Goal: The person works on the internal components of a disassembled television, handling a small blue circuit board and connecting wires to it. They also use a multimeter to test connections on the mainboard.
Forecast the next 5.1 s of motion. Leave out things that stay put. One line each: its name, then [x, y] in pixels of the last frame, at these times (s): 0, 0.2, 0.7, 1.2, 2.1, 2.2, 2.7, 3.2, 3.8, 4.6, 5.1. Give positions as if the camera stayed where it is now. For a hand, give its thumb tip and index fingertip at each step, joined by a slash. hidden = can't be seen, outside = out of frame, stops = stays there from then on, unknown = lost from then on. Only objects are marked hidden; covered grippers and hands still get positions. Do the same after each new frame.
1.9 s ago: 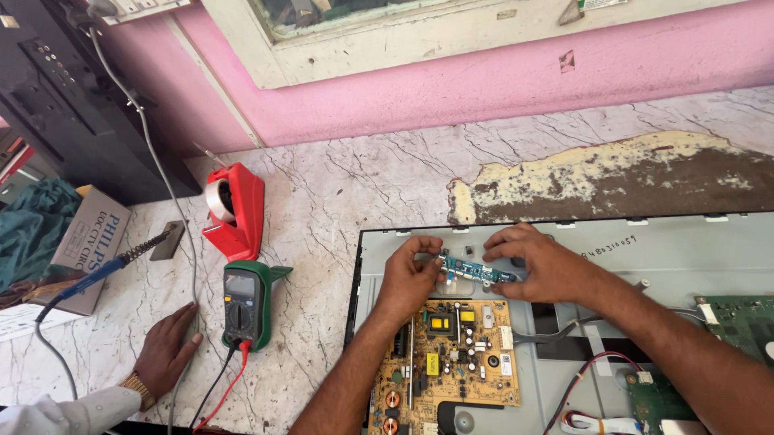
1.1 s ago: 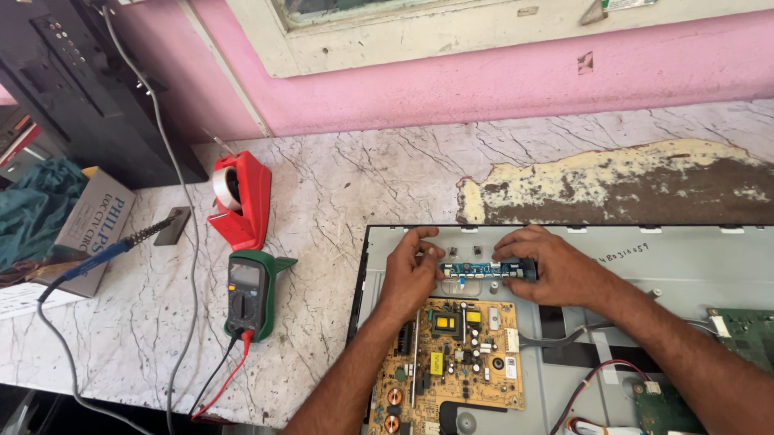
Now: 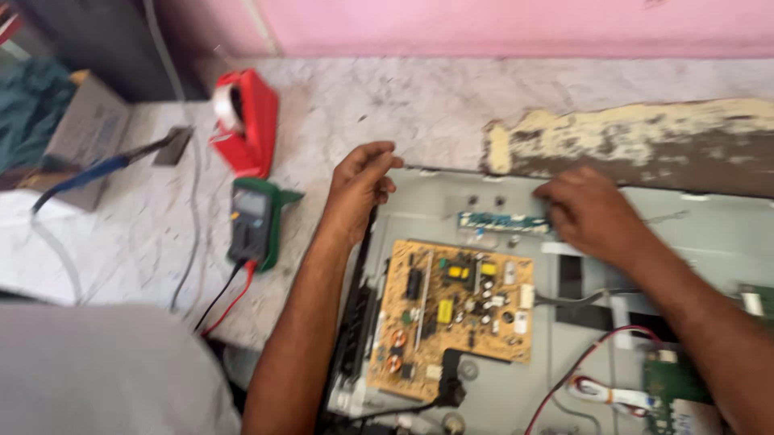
left hand: [387, 155]/[388, 145] [370, 164]/[367, 157] [377, 176]/[373, 171] stops

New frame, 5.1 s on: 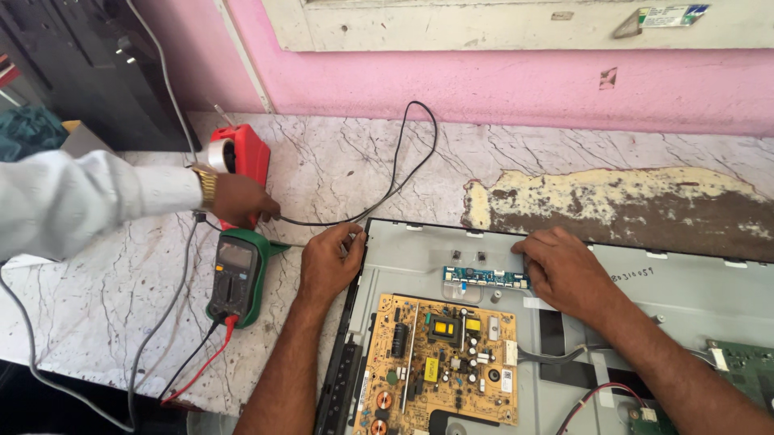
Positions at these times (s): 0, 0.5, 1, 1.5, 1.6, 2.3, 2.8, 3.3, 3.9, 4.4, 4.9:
small blue circuit board: [486, 278] [486, 278] [486, 278] [486, 278] [486, 278] [483, 276] [480, 274] [482, 261] stops
left hand: [362, 235]/[358, 230] [364, 236]/[361, 232] [365, 233]/[363, 230] [394, 249]/[391, 238] [417, 264]/[413, 249] [441, 288]/[442, 261] [440, 281]/[440, 264] [437, 270]/[440, 247] [437, 267]/[442, 247] [428, 254]/[432, 233] [633, 392]/[621, 327]
right hand: [534, 264]/[519, 251] [530, 265]/[519, 253] [532, 262]/[519, 250] [519, 267]/[519, 256] [516, 273]/[519, 257] [517, 294]/[514, 272] [514, 294]/[516, 274] [509, 280]/[516, 260] [507, 279]/[512, 258] [522, 248]/[517, 235] [549, 221]/[532, 219]

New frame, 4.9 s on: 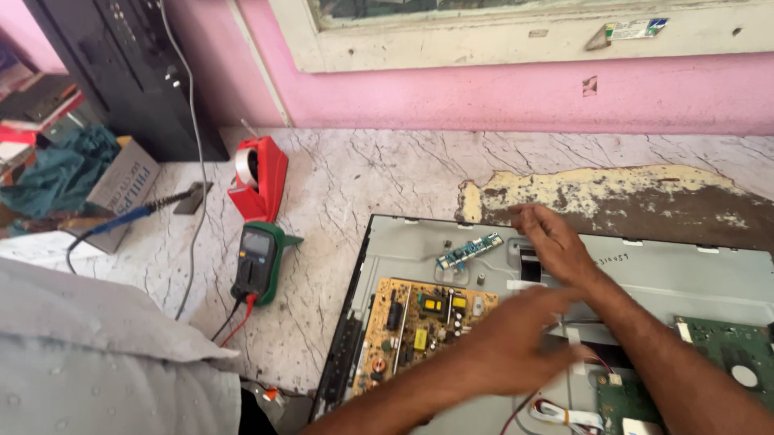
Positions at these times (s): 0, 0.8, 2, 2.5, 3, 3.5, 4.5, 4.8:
left hand: [580, 348]/[575, 296] [668, 328]/[630, 313] [378, 217]/[379, 225] [382, 223]/[375, 227] stops
right hand: [524, 216]/[513, 217] [521, 233]/[530, 221] [520, 223]/[523, 219] [518, 227]/[521, 220] [502, 239]/[501, 223] stops

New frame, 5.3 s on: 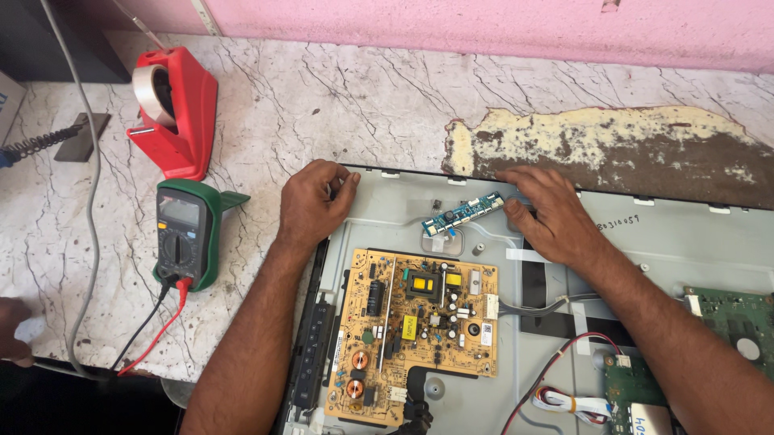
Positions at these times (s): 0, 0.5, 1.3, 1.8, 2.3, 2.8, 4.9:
small blue circuit board: [462, 214] [462, 214] [461, 216] [461, 215] [470, 228] [469, 225] [449, 228]
left hand: [354, 177]/[345, 180] [354, 177]/[345, 180] [355, 181]/[345, 183] [355, 180]/[346, 182] [356, 179]/[346, 182] [357, 177]/[348, 180] [319, 177]/[306, 173]
right hand: [506, 204]/[503, 175] [505, 203]/[500, 176] [496, 221]/[496, 183] [496, 220]/[489, 197] [496, 231]/[494, 208] [495, 238]/[494, 207] [483, 214]/[476, 211]

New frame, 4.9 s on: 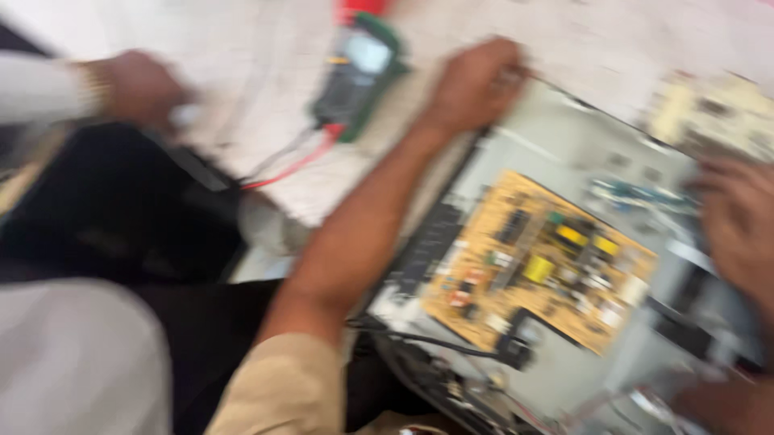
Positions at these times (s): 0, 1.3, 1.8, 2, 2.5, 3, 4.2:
small blue circuit board: [643, 197] [626, 188] [623, 187] [622, 185] [622, 187] [658, 190] hidden
white wire bundle: hidden outside outside outside outside [735, 280] [720, 229]
left hand: [528, 75]/[518, 64] outside outside outside outside [740, 273]/[762, 253] [725, 230]/[727, 218]
right hand: [708, 200]/[698, 193] [759, 213]/[753, 201] [760, 217]/[761, 206] [761, 219]/[762, 206] [749, 218]/[756, 204] outside [715, 242]/[708, 225]

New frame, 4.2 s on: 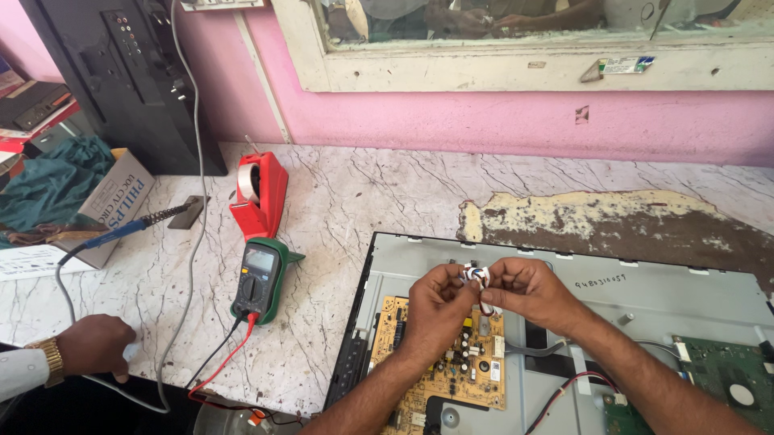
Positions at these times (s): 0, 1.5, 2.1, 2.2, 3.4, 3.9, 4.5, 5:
white wire bundle: [480, 286] [525, 263] [518, 257] [516, 255] [507, 258] stops
yellow and black connector wire: hidden outside outside outside [351, 239] [353, 247] stops
left hand: [474, 286]/[475, 279] [491, 328]/[492, 307] outside outside [356, 212]/[356, 210] [351, 219]/[352, 217] stops
right hand: [488, 295]/[481, 286] [519, 264]/[524, 265] [512, 258]/[512, 253] [512, 257]/[513, 254] [504, 254]/[504, 256] [498, 253]/[499, 254] [503, 263]/[502, 263] [502, 263]/[498, 261]

